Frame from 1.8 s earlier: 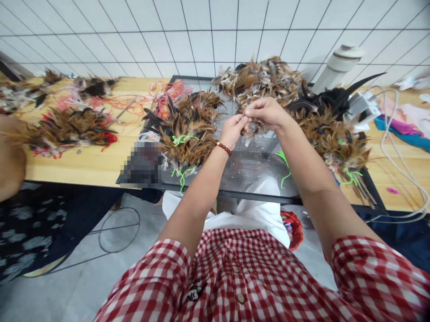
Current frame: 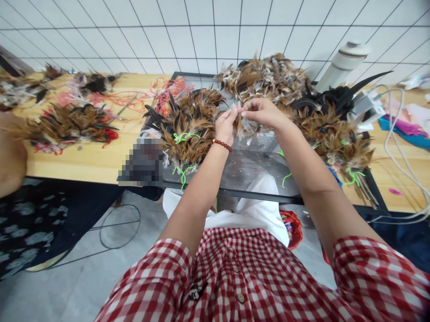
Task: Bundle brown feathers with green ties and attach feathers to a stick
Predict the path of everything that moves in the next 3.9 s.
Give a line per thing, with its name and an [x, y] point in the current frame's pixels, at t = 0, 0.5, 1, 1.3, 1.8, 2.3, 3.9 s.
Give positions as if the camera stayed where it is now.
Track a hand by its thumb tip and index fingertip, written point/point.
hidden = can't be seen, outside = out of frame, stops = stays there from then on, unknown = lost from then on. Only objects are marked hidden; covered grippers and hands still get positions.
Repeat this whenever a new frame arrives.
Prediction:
left hand: [236, 101]/[238, 108] [241, 106]/[243, 113] [244, 104]/[246, 114] stops
right hand: [237, 115]/[245, 113] [251, 88]/[255, 97] [240, 110]/[243, 110] [241, 103]/[244, 103] [238, 108]/[243, 108] [236, 114]/[235, 112] [245, 119]/[243, 112]

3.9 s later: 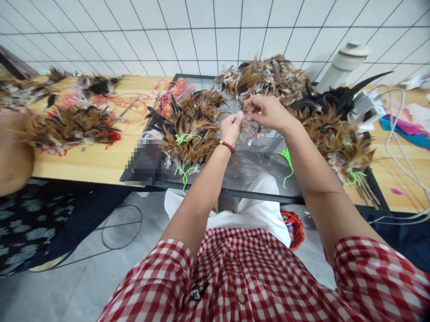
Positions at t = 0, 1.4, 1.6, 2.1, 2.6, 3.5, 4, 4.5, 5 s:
small bunch of brown feathers: [241, 123] [239, 116] [236, 116] [230, 124] [231, 120] [241, 121] [244, 122] stops
right hand: [246, 120]/[244, 112] [237, 113]/[240, 113] [238, 121]/[247, 124] [246, 127]/[244, 126] [251, 114]/[249, 116] [251, 96]/[258, 101] [247, 100]/[255, 106] [245, 113]/[251, 116] [245, 103]/[246, 107]

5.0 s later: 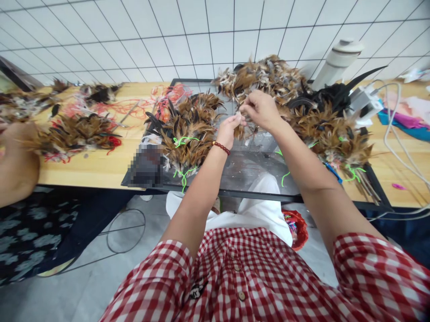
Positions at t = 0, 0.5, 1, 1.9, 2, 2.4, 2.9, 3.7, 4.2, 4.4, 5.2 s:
small bunch of brown feathers: [240, 125] [228, 119] [226, 122] [230, 123] [232, 123] [234, 127] [237, 129] [242, 129] [241, 129] [239, 127] [239, 125]
left hand: [242, 112]/[241, 119] [214, 112]/[221, 106] [216, 114]/[221, 110] [222, 112]/[225, 112] [223, 111]/[225, 113] [233, 116]/[234, 120] [238, 118]/[239, 122] [243, 121]/[243, 125] [242, 116]/[242, 124] [240, 115]/[240, 122] [238, 116]/[239, 122]
right hand: [240, 105]/[242, 108] [237, 100]/[238, 113] [249, 102]/[254, 104] [252, 115]/[252, 115] [258, 112]/[254, 109] [258, 122]/[254, 122] [250, 131]/[251, 133] [244, 125]/[246, 127] [248, 127]/[246, 130] [257, 126]/[255, 128] [251, 121]/[251, 126]

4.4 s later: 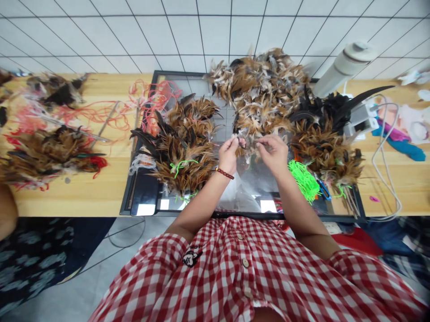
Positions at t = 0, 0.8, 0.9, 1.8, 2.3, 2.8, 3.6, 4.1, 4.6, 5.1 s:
small bunch of brown feathers: [240, 147] [239, 143] [238, 143] [243, 149] [243, 148] [246, 149] [246, 149] [229, 147] [242, 148] [243, 149]
left hand: [241, 134]/[241, 142] [238, 133]/[239, 140] [237, 133]/[239, 141] [246, 137]/[245, 143] [248, 137]/[245, 144] [253, 138]/[249, 150] [253, 138]/[248, 150] [227, 126]/[230, 139] [241, 132]/[242, 140] [245, 135]/[244, 141]
right hand: [258, 144]/[255, 144] [252, 139]/[251, 142] [252, 139]/[252, 141] [238, 145]/[247, 149] [243, 143]/[248, 140] [248, 139]/[250, 139] [251, 143]/[242, 135] [257, 149]/[253, 148] [250, 145]/[254, 140] [246, 146]/[251, 141]

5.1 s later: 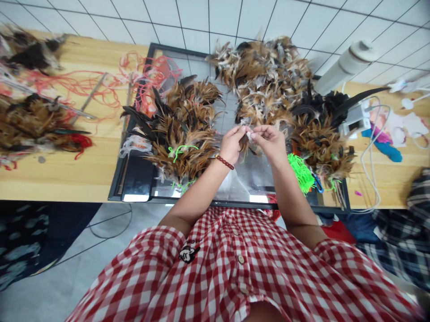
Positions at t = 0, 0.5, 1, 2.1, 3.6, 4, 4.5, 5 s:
small bunch of brown feathers: [245, 138] [245, 140] [245, 139] [253, 140] [237, 143] [238, 141] [247, 141] [241, 137]
left hand: [249, 123]/[247, 130] [250, 125]/[248, 130] [249, 126]/[247, 128] [261, 130]/[255, 139] [230, 119]/[234, 121] [235, 117]/[238, 124] [252, 126]/[251, 132] [241, 120]/[243, 129]
right hand: [249, 135]/[254, 131] [252, 135]/[249, 134] [250, 132]/[251, 135] [256, 131]/[258, 134] [266, 133]/[268, 136] [261, 139]/[261, 141] [254, 132]/[256, 139] [258, 133]/[258, 136]

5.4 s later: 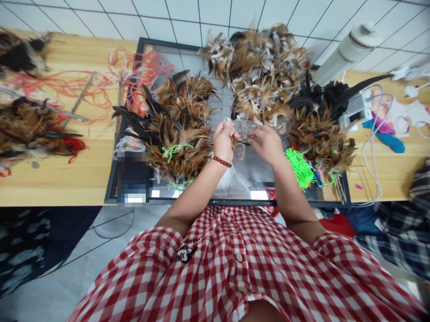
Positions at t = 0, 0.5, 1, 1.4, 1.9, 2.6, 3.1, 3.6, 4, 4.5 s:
small bunch of brown feathers: [234, 136] [242, 136] [244, 137] [239, 135] [249, 137] [250, 139] [246, 138] [239, 135] [238, 135] [250, 142]
left hand: [229, 113]/[234, 118] [243, 120]/[241, 130] [247, 125]/[246, 130] [239, 119]/[239, 127] [259, 125]/[252, 137] [255, 126]/[251, 137] [250, 124]/[249, 133] [238, 117]/[239, 127] [236, 114]/[237, 127] [253, 127]/[252, 136]
right hand: [252, 140]/[248, 138] [250, 131]/[250, 136] [249, 132]/[249, 137] [252, 133]/[249, 132] [254, 132]/[245, 128] [265, 123]/[262, 128] [276, 131]/[273, 137] [307, 227]/[320, 228] [258, 156]/[261, 149] [268, 136]/[266, 138]

